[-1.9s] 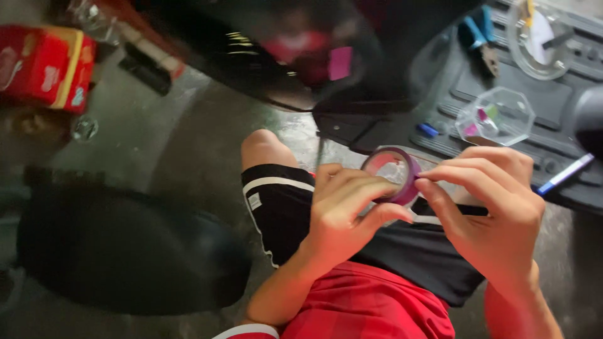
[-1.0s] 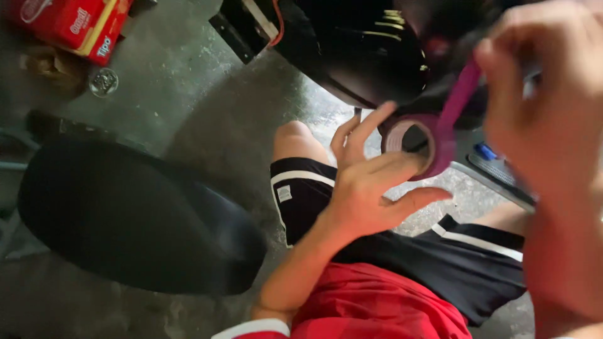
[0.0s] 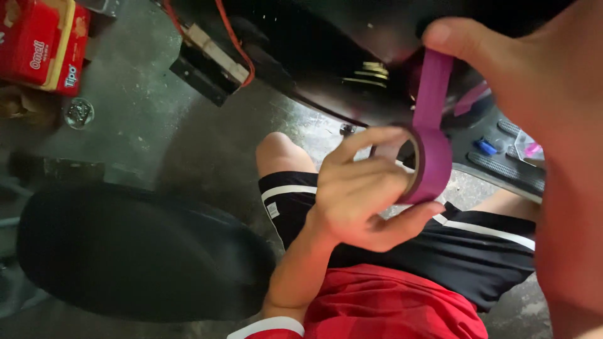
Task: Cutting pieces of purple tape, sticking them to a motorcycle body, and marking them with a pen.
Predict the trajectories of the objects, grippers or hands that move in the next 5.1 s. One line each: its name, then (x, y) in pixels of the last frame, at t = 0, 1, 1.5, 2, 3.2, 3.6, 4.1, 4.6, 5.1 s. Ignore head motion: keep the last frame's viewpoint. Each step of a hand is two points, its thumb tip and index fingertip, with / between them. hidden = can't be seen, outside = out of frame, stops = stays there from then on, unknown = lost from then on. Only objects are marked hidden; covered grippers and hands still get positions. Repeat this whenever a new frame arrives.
purple tape roll: (416, 165) (360, 205) (337, 205) (339, 168) (365, 167) (366, 172) outside outside hidden
red-handled scissors: hidden hidden hidden hidden (237, 127) (288, 129) (239, 190) (277, 149) (273, 154)
purple tape strip: hidden hidden hidden hidden hidden hidden outside outside (407, 20)
left hand: (437, 195)/(411, 189) (372, 219)/(364, 216) (325, 213)/(321, 196) (317, 149)/(325, 138) (246, 161)/(257, 129) (279, 159)/(285, 134) (234, 211)/(244, 198) (267, 177)/(273, 149) (272, 179)/(278, 145)

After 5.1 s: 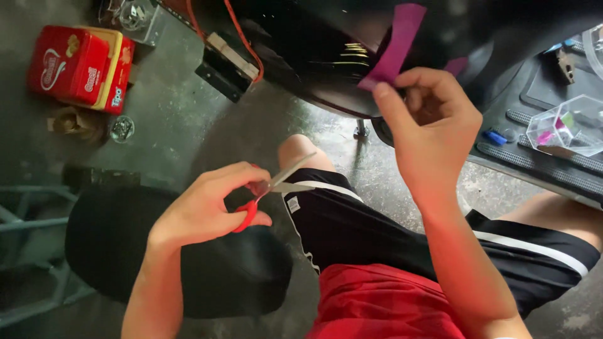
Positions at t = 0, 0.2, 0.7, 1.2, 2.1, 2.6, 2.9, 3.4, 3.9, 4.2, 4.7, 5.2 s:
red-handled scissors: (264, 193) (262, 190) (289, 82) (302, 66) (246, 178) (276, 203) (300, 119) (343, 34) (300, 62) (307, 57) (327, 53) (259, 108)
purple tape strip: (396, 49) (409, 59) (398, 79) (376, 79) (428, 68) (416, 60) (406, 58) (395, 57) (393, 54) (394, 53) (391, 59) (382, 97)
left hand: (264, 217)/(268, 184) (259, 213)/(267, 181) (291, 126)/(271, 116) (298, 105)/(291, 78) (239, 216)/(251, 188) (256, 227)/(262, 213) (297, 170)/(275, 149) (344, 74)/(311, 74) (293, 97)/(282, 86) (296, 96)/(280, 77) (326, 89)/(314, 67) (251, 144)/(259, 125)
right hand: (382, 90)/(398, 85) (404, 90)/(412, 88) (405, 131)/(391, 133) (390, 133)/(376, 137) (455, 83)/(440, 97) (446, 62)/(415, 97) (431, 74)/(414, 106) (423, 75)/(404, 100) (418, 83)/(401, 103) (420, 88)/(400, 103) (421, 90)/(400, 106) (407, 108)/(398, 117)

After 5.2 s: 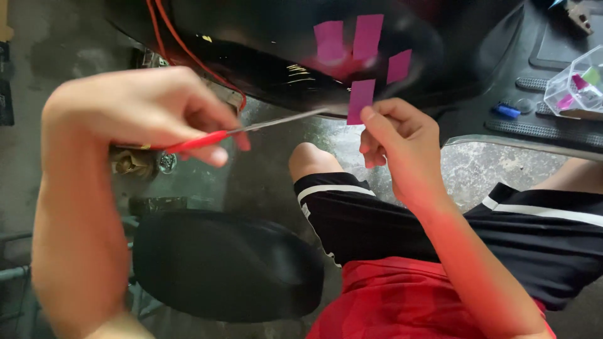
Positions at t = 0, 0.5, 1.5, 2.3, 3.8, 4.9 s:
red-handled scissors: (231, 133) (246, 178) (288, 133) (249, 183) (340, 170) (346, 149)
purple tape strip: (360, 102) (361, 114) (358, 111) (379, 99) hidden hidden
left hand: (224, 165)/(236, 147) (246, 210)/(258, 182) (287, 161)/(292, 138) (250, 212)/(262, 187) (363, 184)/(362, 177) (366, 193)/(358, 190)
right hand: (366, 112)/(364, 120) (367, 94)/(365, 128) (363, 123)/(363, 136) (387, 92)/(384, 109) (455, 207)/(455, 205) outside

